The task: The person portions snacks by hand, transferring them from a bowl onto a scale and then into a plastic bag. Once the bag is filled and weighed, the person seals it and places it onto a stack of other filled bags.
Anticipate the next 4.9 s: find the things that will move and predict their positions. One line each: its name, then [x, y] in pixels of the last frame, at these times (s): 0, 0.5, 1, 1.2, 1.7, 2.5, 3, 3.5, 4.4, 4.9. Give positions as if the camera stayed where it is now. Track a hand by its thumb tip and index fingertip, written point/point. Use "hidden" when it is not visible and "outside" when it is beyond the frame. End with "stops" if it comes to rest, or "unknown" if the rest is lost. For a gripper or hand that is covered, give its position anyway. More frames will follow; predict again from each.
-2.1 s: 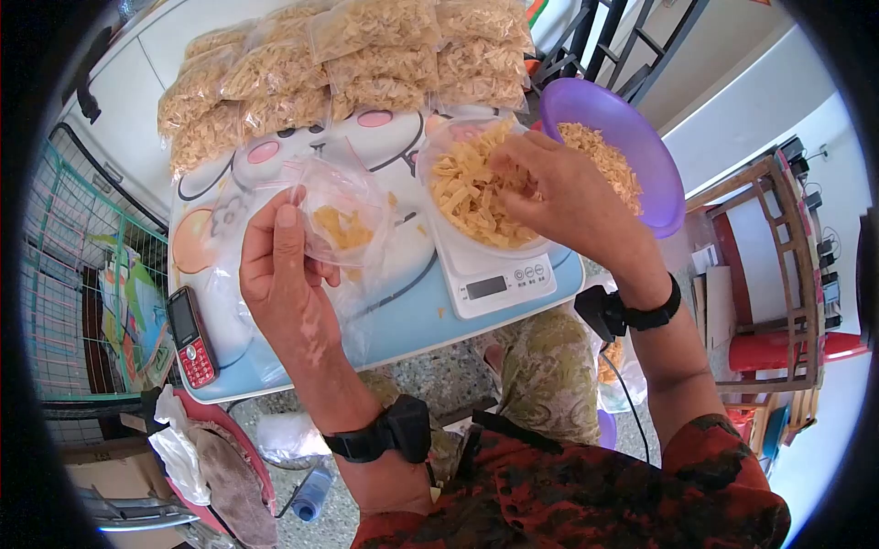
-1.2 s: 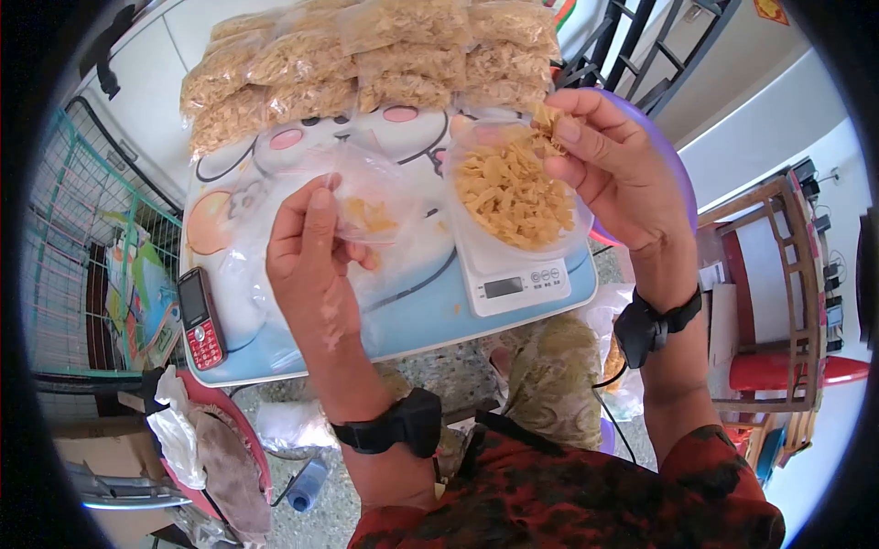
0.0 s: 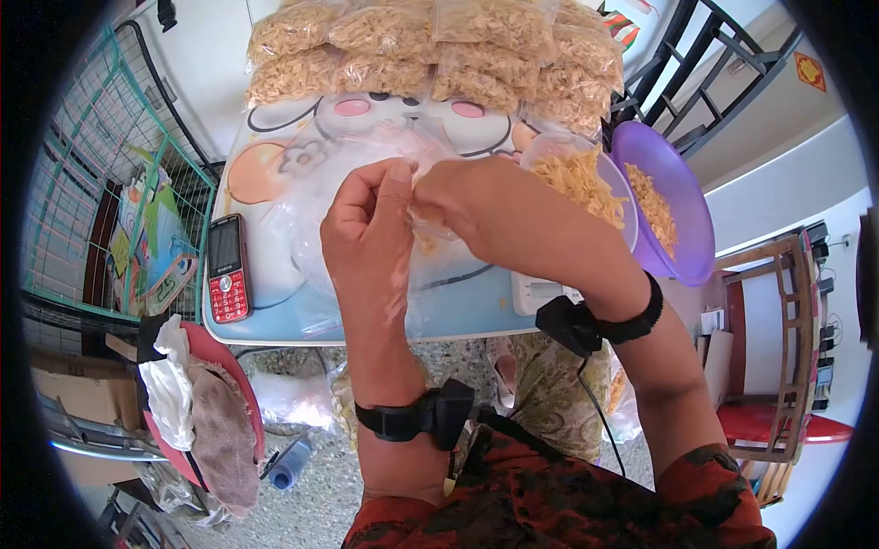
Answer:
clear zip plastic bag: [429, 233] [399, 193] [431, 190] [432, 188] [427, 189] [429, 191] [427, 190] [425, 191] [431, 194] [443, 196]
handful of yellow snack strips: hidden hidden hidden [583, 177] [617, 162] [660, 151] [608, 175] [605, 187] [654, 141] [513, 138]
left hand: [400, 163]/[407, 165] [330, 170]/[345, 160] [378, 157]/[390, 148] [381, 153]/[393, 147] [372, 159]/[389, 152] [379, 161]/[391, 152] [377, 159]/[388, 151] [376, 156]/[386, 148] [369, 159]/[387, 148] [399, 159]/[410, 157]
right hand: [450, 211]/[444, 205] [598, 148]/[588, 120] [578, 203]/[577, 151] [577, 195]/[574, 165] [631, 167]/[631, 161] [681, 149]/[677, 137] [614, 182]/[616, 174] [600, 199]/[604, 172] [681, 151]/[663, 140] [547, 150]/[544, 126]

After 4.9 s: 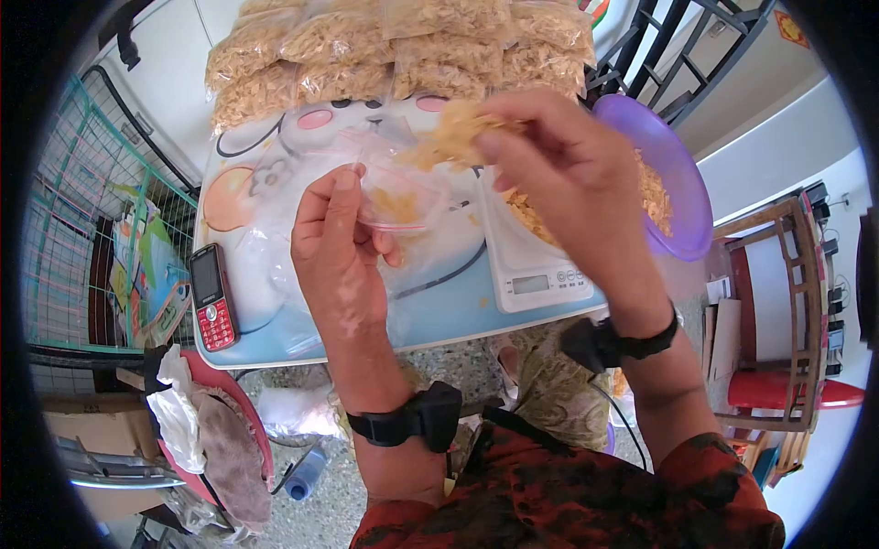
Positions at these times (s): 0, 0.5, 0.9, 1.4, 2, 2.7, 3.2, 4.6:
clear zip plastic bag: [396, 206] [377, 248] [357, 253] [328, 256] [337, 227] [371, 205] stops
handful of yellow snack strips: [453, 135] [367, 210] [343, 203] hidden hidden hidden hidden hidden
handful of yellow snack strips: hidden hidden hidden hidden hidden [549, 172] [586, 138] [567, 173]
left hand: [342, 175]/[357, 169] [337, 182]/[350, 181] [313, 186]/[324, 187] [281, 198]/[294, 194] [257, 201]/[278, 193] [317, 179]/[328, 170] [317, 178]/[328, 166] [310, 179]/[321, 170]
right hand: [492, 143]/[487, 115] [391, 224]/[398, 215] [380, 254]/[363, 235] [372, 272]/[360, 255] [398, 227]/[377, 211] [551, 194]/[544, 151] [590, 151]/[584, 139] [563, 184]/[567, 154]

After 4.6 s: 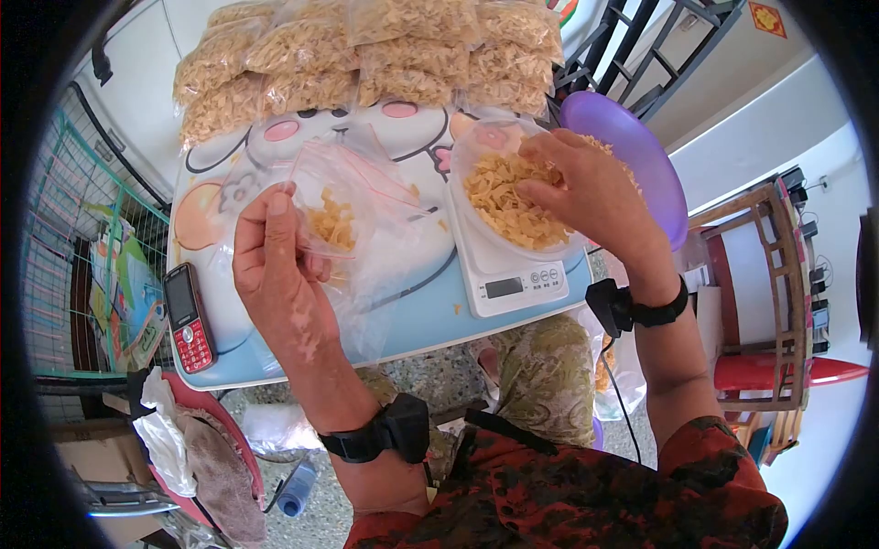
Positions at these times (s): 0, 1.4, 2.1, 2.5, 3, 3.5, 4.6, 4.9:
clear zip plastic bag: [330, 220] [332, 218] [355, 222] [348, 244] [342, 258] [340, 277] [324, 238] [329, 237]
handful of yellow snack strips: [536, 174] [570, 115] [521, 93] [336, 198] [337, 230] hidden hidden hidden
left hand: [273, 195]/[285, 185] [274, 197]/[288, 185] [298, 192]/[310, 183] [290, 196]/[307, 194] [290, 202]/[300, 201] [302, 196]/[310, 196] [258, 205]/[272, 203] [258, 208]/[274, 200]
right hand: [532, 186]/[534, 155] [593, 117]/[570, 103] [551, 100]/[527, 78] [369, 190]/[352, 168] [358, 230]/[344, 198] [343, 236]/[346, 220] [450, 237]/[423, 205] [571, 231]/[571, 204]

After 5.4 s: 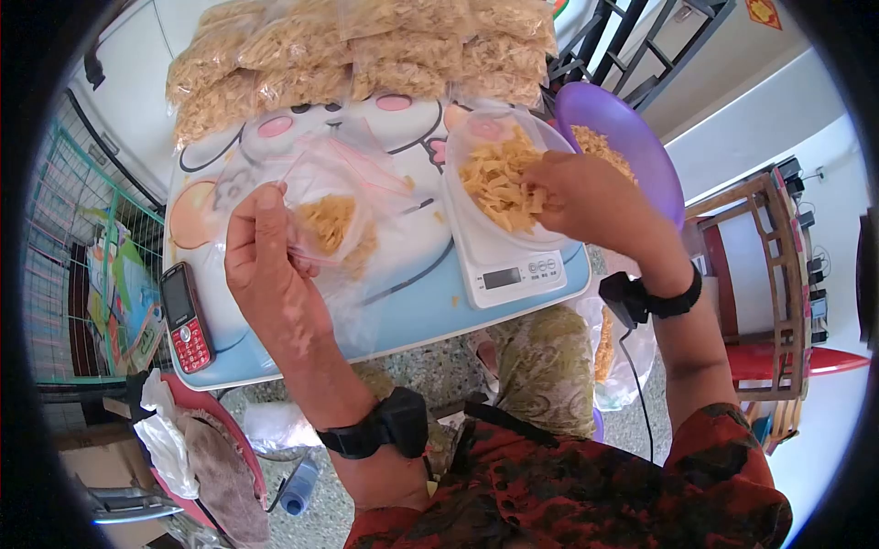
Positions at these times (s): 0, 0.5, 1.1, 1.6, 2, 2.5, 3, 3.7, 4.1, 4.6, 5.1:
clear zip plastic bag: [331, 224] [327, 226] [329, 226] [332, 225] [328, 227] [325, 229] [326, 227] [338, 223] [315, 257] [315, 250] [300, 254]
handful of yellow snack strips: [530, 195] [540, 140] [524, 162] [568, 118] [547, 148] [526, 169] [565, 123] [409, 105] [298, 230] [296, 226] [283, 230]
right hand: [542, 208]/[532, 182] [555, 159]/[547, 127] [531, 174]/[526, 136] [587, 119]/[578, 111] [543, 158]/[543, 130] [536, 187]/[518, 155] [585, 123]/[569, 107] [432, 122]/[423, 86] [330, 237]/[313, 225] [310, 226]/[308, 200] [296, 232]/[286, 206]

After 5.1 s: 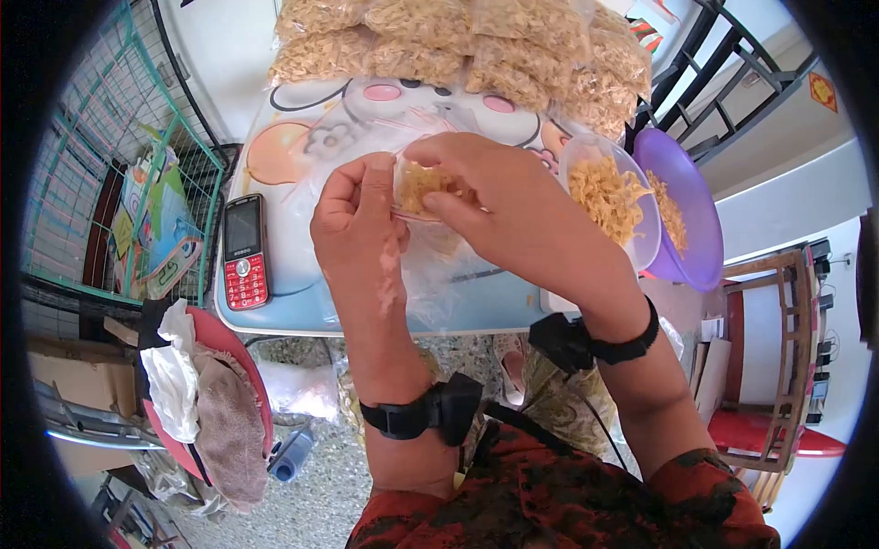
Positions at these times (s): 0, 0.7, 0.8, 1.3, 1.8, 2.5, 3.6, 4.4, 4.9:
clear zip plastic bag: [426, 214] [420, 202] [423, 199] [448, 213] [462, 198] [475, 193] [477, 195] [467, 197] [485, 204]
handful of yellow snack strips: hidden hidden hidden hidden hidden [601, 201] [605, 191] [647, 177] [653, 170]
left hand: [381, 152]/[389, 161] [373, 152]/[381, 163] [372, 154]/[381, 164] [416, 151]/[424, 155] [407, 148]/[416, 149] [432, 141]/[433, 138] [433, 139]/[438, 144] [409, 140]/[418, 142] [437, 142]/[445, 147]
right hand: [441, 191]/[433, 163] [447, 181]/[431, 156] [470, 195]/[450, 160] [462, 255]/[446, 219] [656, 196]/[649, 168] [613, 209]/[603, 183] [628, 220]/[606, 188] [667, 178]/[652, 168] [669, 173]/[655, 159]

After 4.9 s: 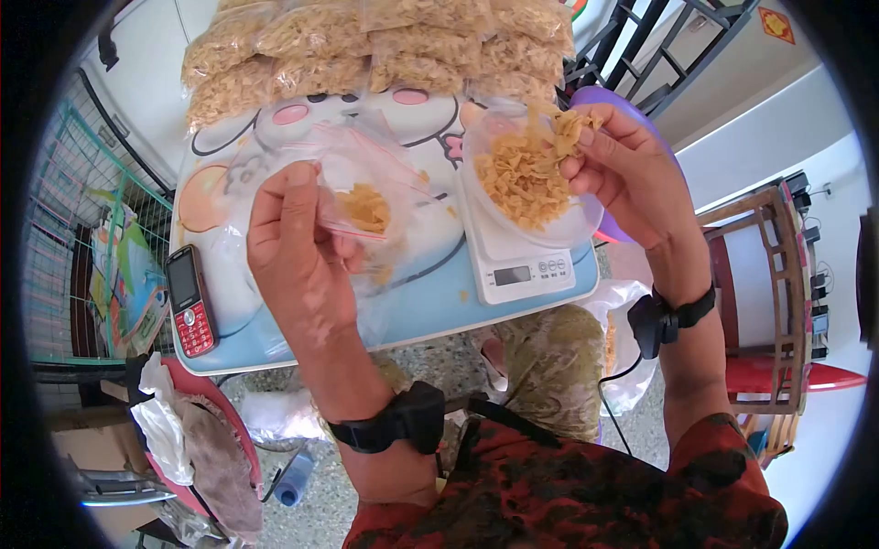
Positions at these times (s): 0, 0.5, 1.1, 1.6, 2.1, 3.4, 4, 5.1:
clear zip plastic bag: [363, 217] [352, 229] [322, 247] [317, 258] [321, 229] [346, 230] [347, 227] [322, 233]
handful of yellow snack strips: [566, 130] [341, 199] [313, 221] [305, 232] hidden hidden hidden hidden
left hand: [296, 169]/[312, 169] [293, 170]/[310, 176] [264, 189]/[275, 198] [254, 192]/[266, 195] [250, 187]/[269, 191] [304, 196]/[301, 185] [329, 194]/[310, 188] [271, 184]/[277, 184]
right hand: [586, 130]/[566, 118] [369, 196]/[359, 183] [339, 224]/[336, 205] [343, 247]/[324, 228] [362, 231]/[393, 228] [347, 178]/[358, 159] [339, 172]/[372, 171] [375, 259]/[347, 233]

